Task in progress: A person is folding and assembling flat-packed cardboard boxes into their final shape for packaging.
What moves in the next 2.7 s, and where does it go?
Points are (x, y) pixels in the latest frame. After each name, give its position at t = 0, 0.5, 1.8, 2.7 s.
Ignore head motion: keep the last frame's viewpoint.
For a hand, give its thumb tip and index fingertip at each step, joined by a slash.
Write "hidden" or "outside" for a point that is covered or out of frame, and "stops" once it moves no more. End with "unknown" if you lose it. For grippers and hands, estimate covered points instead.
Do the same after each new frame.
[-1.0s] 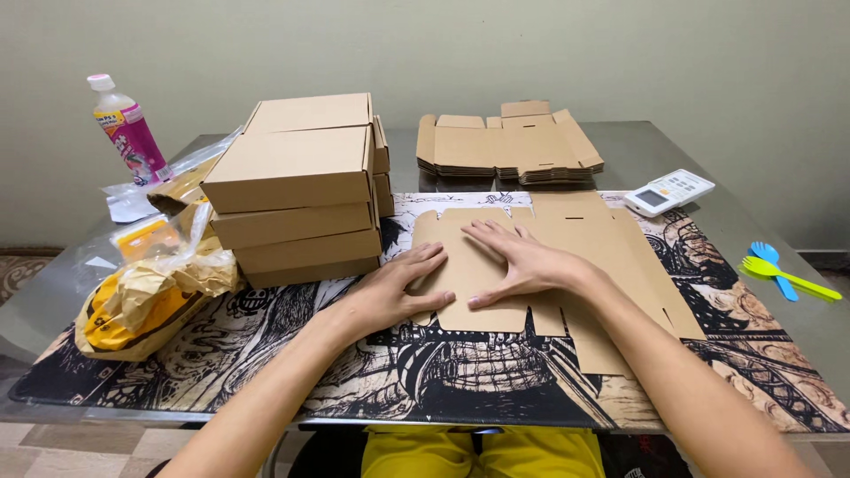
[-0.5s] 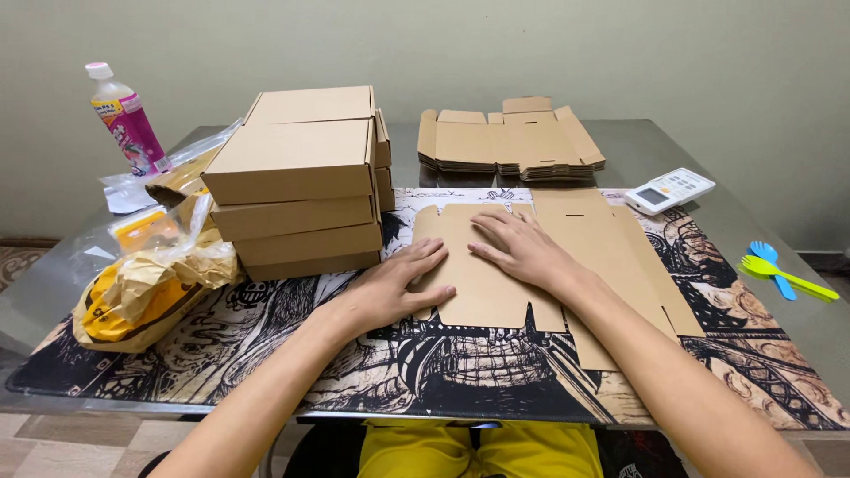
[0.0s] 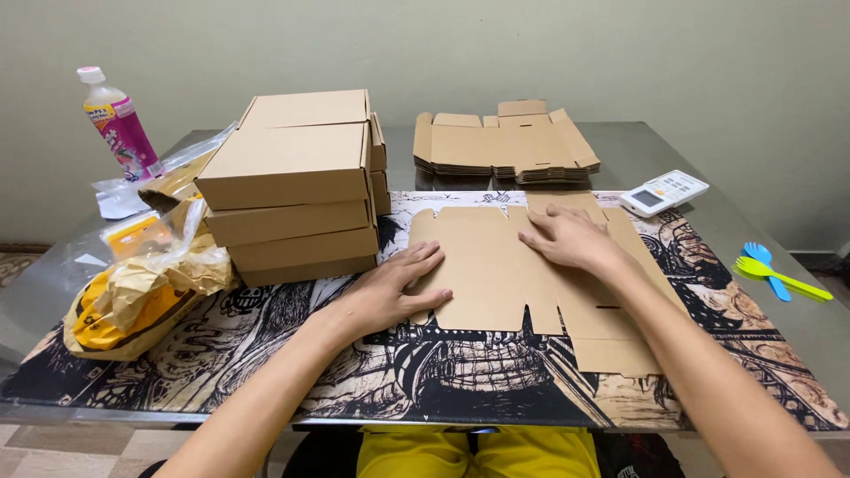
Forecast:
flat die-cut cardboard box blank: (542, 270) (542, 270) (541, 280) (607, 225)
left hand: (446, 297)/(445, 253) (570, 337)/(574, 277) (600, 385)/(598, 328) (623, 204)/(650, 219)
right hand: (523, 232)/(528, 216) (542, 239)/(542, 218) (646, 231)/(617, 223) (699, 223)/(658, 196)

